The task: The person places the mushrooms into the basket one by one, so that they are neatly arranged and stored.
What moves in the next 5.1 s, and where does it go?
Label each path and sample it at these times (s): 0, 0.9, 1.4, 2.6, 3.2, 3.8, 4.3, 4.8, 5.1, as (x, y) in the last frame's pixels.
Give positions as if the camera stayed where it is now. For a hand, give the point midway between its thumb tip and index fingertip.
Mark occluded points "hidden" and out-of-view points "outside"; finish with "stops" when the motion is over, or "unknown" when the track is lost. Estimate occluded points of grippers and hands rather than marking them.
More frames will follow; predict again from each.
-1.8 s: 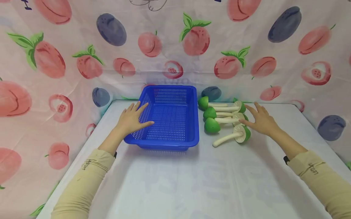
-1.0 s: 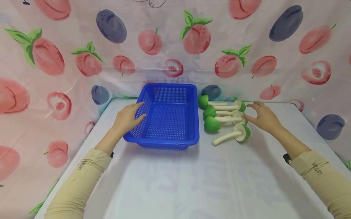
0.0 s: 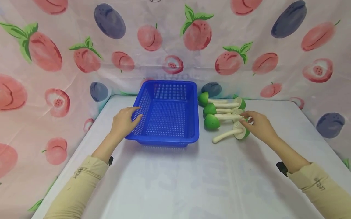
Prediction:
green-capped toy mushroom: (235, 131) (235, 131) (235, 132) (236, 131) (233, 125) (224, 118) (223, 112) (214, 100) (206, 94)
right hand: (241, 118) (241, 128) (241, 129) (242, 130) (239, 124) (231, 117) (230, 111) (222, 99) (214, 93)

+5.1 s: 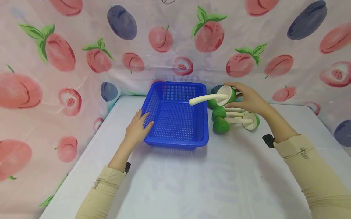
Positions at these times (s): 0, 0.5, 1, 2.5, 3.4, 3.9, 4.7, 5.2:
green-capped toy mushroom: (217, 96) (204, 88) (192, 85) (181, 96) (182, 101) (182, 101) (185, 101) (185, 101)
right hand: (226, 95) (212, 87) (198, 83) (188, 95) (189, 99) (188, 99) (175, 81) (171, 74)

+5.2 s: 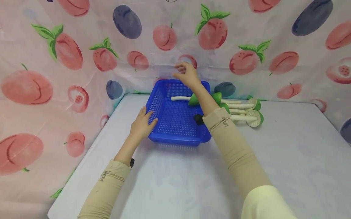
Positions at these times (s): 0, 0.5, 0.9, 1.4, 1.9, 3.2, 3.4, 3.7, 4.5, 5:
green-capped toy mushroom: (247, 118) (247, 118) (247, 118) (247, 118) (247, 118) (253, 120) (256, 120) (262, 119) (272, 124) (269, 118)
right hand: (175, 71) (190, 81) (216, 96) (234, 114) (235, 116) (243, 110) (249, 113) (262, 116) (287, 124) (285, 121)

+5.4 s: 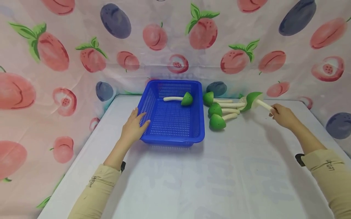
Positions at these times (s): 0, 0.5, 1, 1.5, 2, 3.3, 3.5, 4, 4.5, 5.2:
green-capped toy mushroom: (259, 102) (265, 92) (252, 82) (237, 79) (218, 78) (166, 73) (161, 78) (160, 88) (160, 95) (161, 101)
right hand: (270, 110) (264, 101) (250, 93) (235, 87) (217, 86) (169, 82) (165, 85) (163, 94) (166, 100) (169, 103)

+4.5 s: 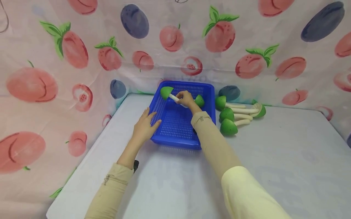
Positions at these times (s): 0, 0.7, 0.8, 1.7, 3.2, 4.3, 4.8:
green-capped toy mushroom: (172, 96) (173, 102) stops
right hand: (176, 101) (180, 104) (180, 104) (180, 98) (201, 84) (228, 116) (227, 126)

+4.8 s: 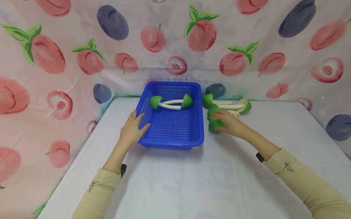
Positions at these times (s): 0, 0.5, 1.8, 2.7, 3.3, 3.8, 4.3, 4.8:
green-capped toy mushroom: (218, 125) (218, 126) (216, 127) (234, 113) (237, 105) (228, 95) (215, 89) (198, 91)
right hand: (213, 124) (215, 126) (215, 126) (234, 115) (239, 105) (231, 98) (217, 92) (200, 92)

